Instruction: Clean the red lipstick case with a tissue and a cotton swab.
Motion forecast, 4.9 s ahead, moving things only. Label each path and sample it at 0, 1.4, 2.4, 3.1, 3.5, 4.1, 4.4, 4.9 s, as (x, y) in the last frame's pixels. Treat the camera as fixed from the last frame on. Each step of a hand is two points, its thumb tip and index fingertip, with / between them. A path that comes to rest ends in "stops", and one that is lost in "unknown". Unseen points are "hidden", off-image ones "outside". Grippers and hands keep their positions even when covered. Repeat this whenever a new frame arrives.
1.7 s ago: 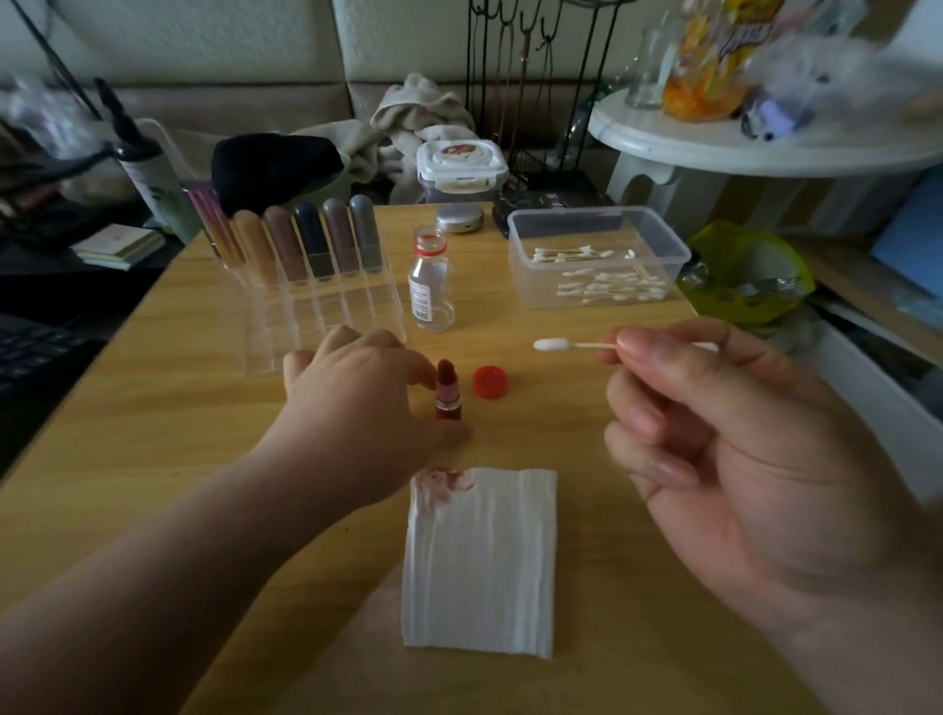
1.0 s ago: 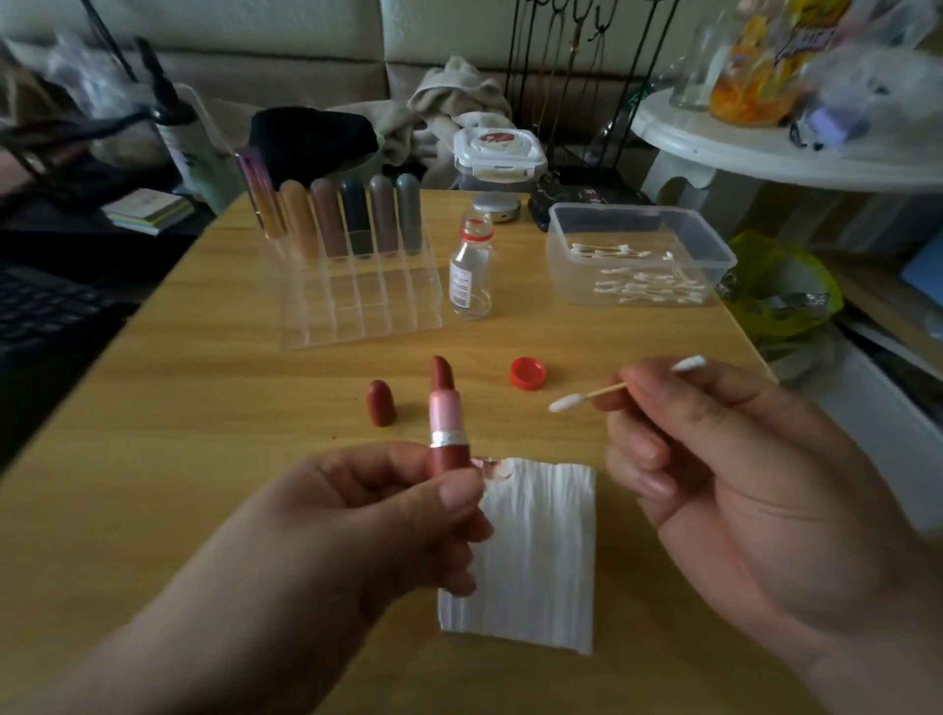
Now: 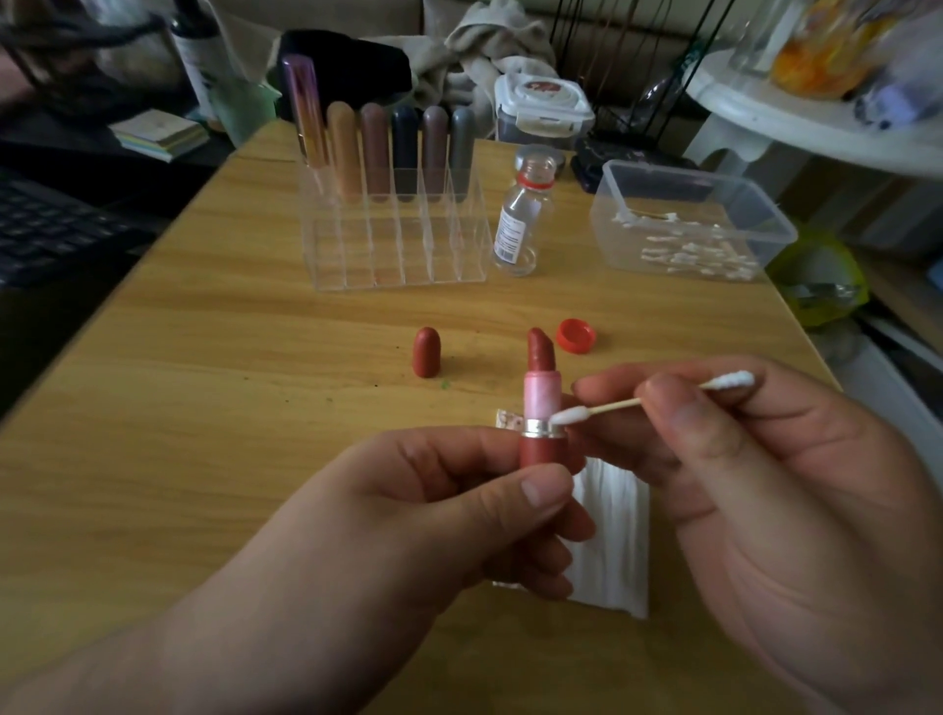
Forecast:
red lipstick with pink inner tube: (542, 408) (519, 424) (526, 414) (530, 406) (535, 400) (531, 404) (539, 397) (538, 399)
double-tipped cotton swab: (651, 400) (634, 423) (638, 415) (642, 411) (650, 406) (647, 413) (654, 403) (659, 406)
left hand: (561, 490)/(582, 484) (587, 522)/(569, 472) (585, 527)/(544, 490) (571, 532)/(537, 466) (559, 510)/(552, 459) (562, 520)/(536, 474) (566, 512)/(545, 454) (566, 502)/(559, 477)
right hand: (676, 397)/(644, 401) (645, 427)/(621, 421) (654, 409)/(630, 414) (650, 413)/(633, 415) (668, 402)/(649, 405) (660, 415)/(637, 410) (665, 401)/(641, 402) (667, 404)/(650, 402)

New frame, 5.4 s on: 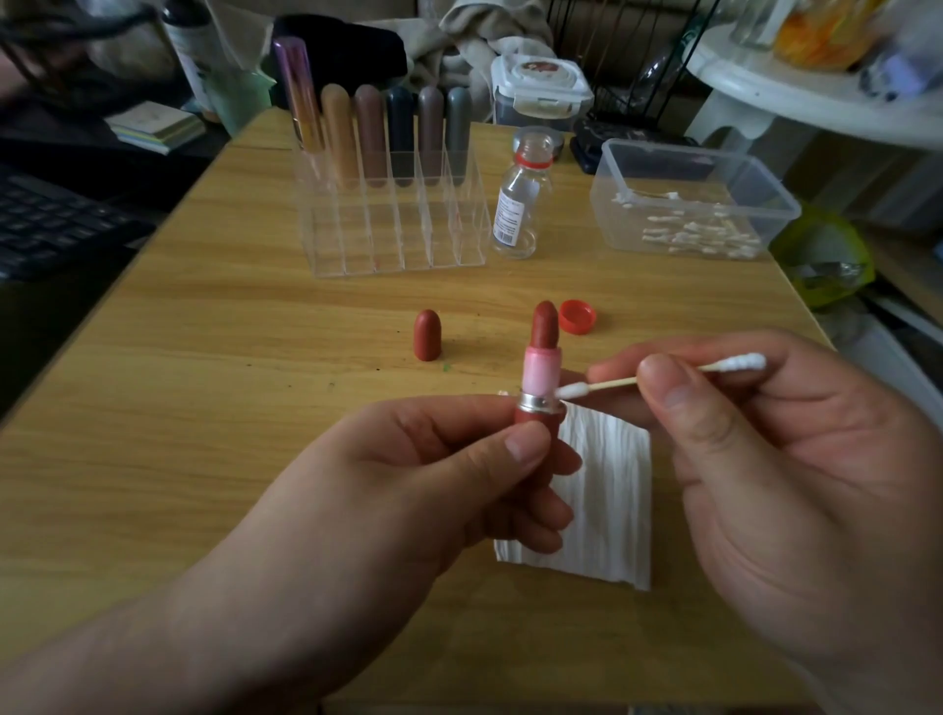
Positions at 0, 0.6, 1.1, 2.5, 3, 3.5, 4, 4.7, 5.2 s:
red lipstick with pink inner tube: (541, 382) (521, 399) (533, 389) (526, 402) (484, 362) (491, 372) (487, 383) (496, 383) (487, 392)
double-tipped cotton swab: (660, 377) (626, 396) (639, 385) (621, 414) (652, 355) (651, 326) (623, 327) (613, 334) (613, 334)
stained white tissue: (582, 494) (582, 494) (582, 494) (582, 494) (582, 494) (582, 494) (582, 494) (582, 494) (551, 500)
left hand: (541, 449)/(575, 445) (600, 498)/(535, 461) (569, 436)/(563, 442) (584, 496)/(525, 472) (532, 434)/(522, 427) (535, 450)/(507, 419) (553, 431)/(507, 420) (567, 440)/(519, 412) (527, 467)/(518, 415)
right hand: (663, 375)/(651, 371) (634, 395)/(624, 394) (647, 380)/(632, 380) (626, 404)/(627, 412) (661, 350)/(678, 369) (633, 332)/(655, 322) (607, 328)/(610, 312) (630, 299)/(640, 281) (542, 458)/(566, 435)

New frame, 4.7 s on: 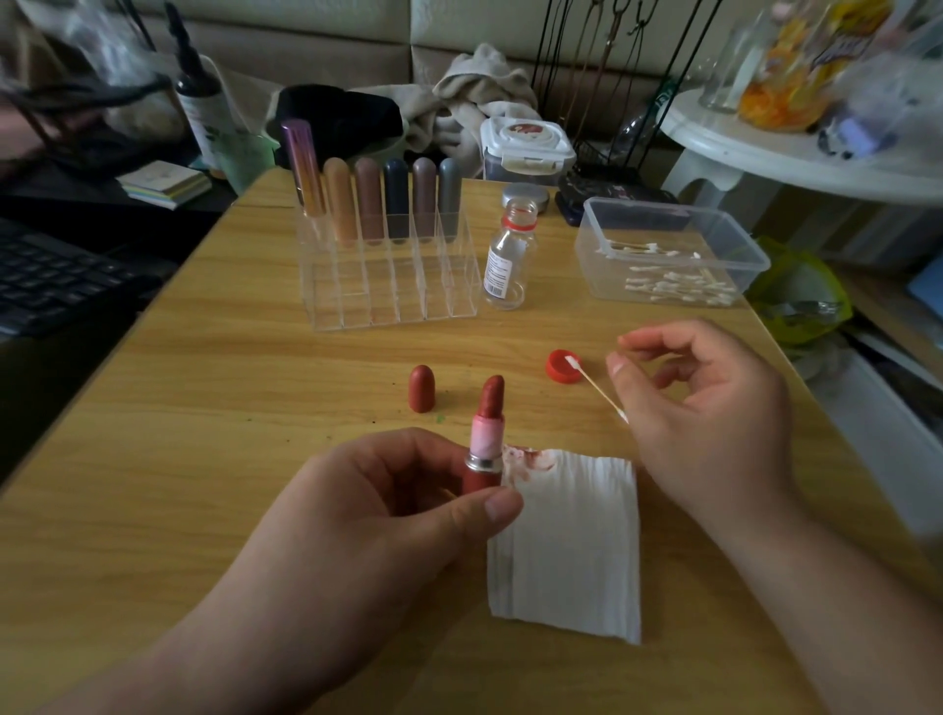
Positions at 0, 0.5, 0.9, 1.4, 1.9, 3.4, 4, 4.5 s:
red lipstick with pink inner tube: (486, 445) (478, 453) (517, 465) (521, 455) (558, 497) (601, 496) (594, 492) (584, 504)
stained white tissue: (564, 541) (540, 559) (573, 563) (557, 622) (524, 635) (562, 602) (561, 587) (554, 593)
left hand: (552, 504)/(509, 470) (515, 529)/(508, 473) (569, 540)/(535, 501) (567, 534)/(540, 492) (565, 602)/(537, 541) (561, 531)/(545, 514) (566, 542)/(546, 497) (578, 588)/(543, 511)
right hand: (613, 354)/(621, 337) (533, 511)/(556, 487) (559, 513)/(523, 492) (544, 490)/(508, 464) (551, 561)/(534, 523) (584, 531)/(585, 485) (569, 528)/(594, 487) (585, 540)/(588, 491)

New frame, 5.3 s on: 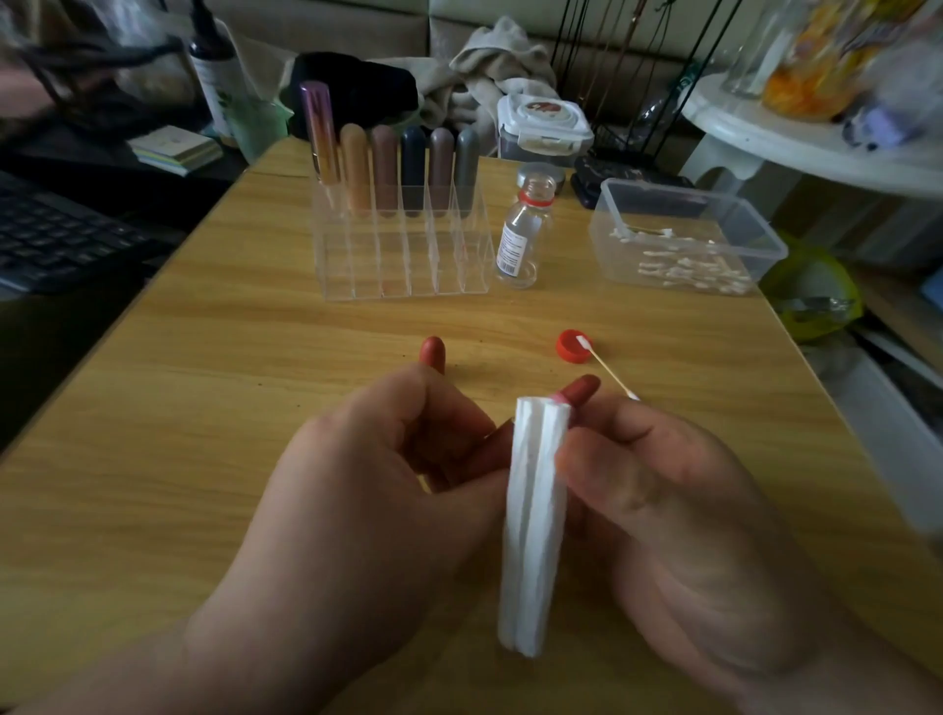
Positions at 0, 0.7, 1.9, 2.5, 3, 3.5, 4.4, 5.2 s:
red lipstick with pink inner tube: (510, 436) (506, 358) (495, 328) (484, 340) stops
dark red lipstick cap: (432, 355) (432, 355) (432, 355) (432, 355) (431, 353) (522, 471) (560, 433) (540, 449)
stained white tissue: (533, 523) (592, 508) (602, 533) (595, 534) (587, 529) (595, 543) (607, 473) (606, 545)
left hand: (552, 509)/(507, 465) (498, 410)/(499, 360) (503, 352)/(508, 315) (501, 360)/(490, 331) (457, 368)/(458, 336) (565, 519)/(562, 472) (542, 445)/(551, 442) (558, 492)/(528, 458)
right hand: (561, 481)/(512, 438) (589, 457)/(549, 431) (579, 505)/(549, 452) (572, 499)/(545, 452) (546, 489)/(548, 449) (559, 482)/(541, 454) (584, 458)/(573, 459) (569, 463)/(542, 444)

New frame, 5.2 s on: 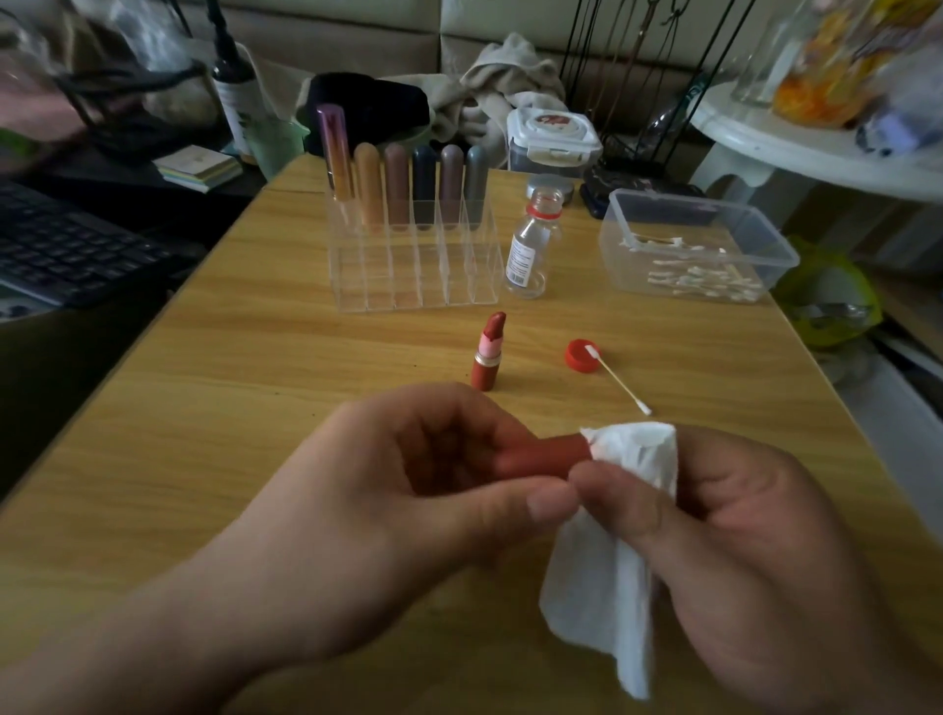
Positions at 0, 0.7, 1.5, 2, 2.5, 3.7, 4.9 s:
dark red lipstick cap: (542, 458) (524, 472) (519, 476) (514, 462) (520, 487) (486, 438) (573, 416)
stained white tissue: (610, 553) (594, 567) (605, 567) (620, 575) (640, 592) (553, 515) (542, 538)
left hand: (562, 500)/(534, 467) (529, 515)/(522, 459) (561, 470)/(530, 463) (540, 473)/(544, 466) (561, 544)/(555, 491) (484, 416)/(499, 445) (515, 371)/(475, 309)
right hand: (573, 471)/(547, 453) (581, 509)/(530, 479) (561, 490)/(522, 490) (558, 480)/(536, 523) (561, 477)/(556, 536) (575, 466)/(592, 492) (548, 442)/(562, 418)

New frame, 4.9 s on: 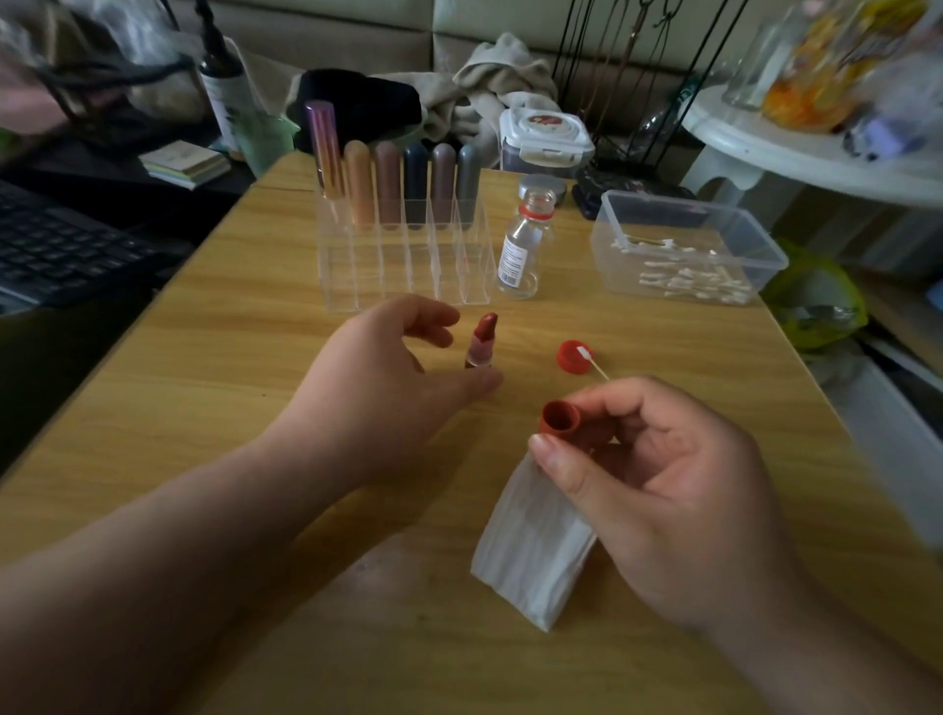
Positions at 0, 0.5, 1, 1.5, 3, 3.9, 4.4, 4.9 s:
red lipstick with pink inner tube: (480, 352) (508, 355) (538, 389) (532, 383) (536, 407) (504, 400) (483, 435) (506, 482)
dark red lipstick cap: (564, 420) (619, 432) (624, 461) hidden (599, 470) (597, 463) (556, 393) (528, 436)
left hand: (507, 373)/(467, 310) (539, 362)/(523, 374) (574, 411)/(570, 417) (568, 408)/(566, 417) (573, 438)/(559, 429) (541, 442)/(545, 425) (511, 493)/(511, 463) (535, 503)/(532, 511)
right hand: (539, 445)/(554, 421) (598, 465)/(579, 445) (512, 450)/(559, 468) (544, 448)/(535, 478) (496, 491)/(533, 459) (506, 504)/(519, 445) (565, 395)/(532, 402) (539, 430)/(522, 408)

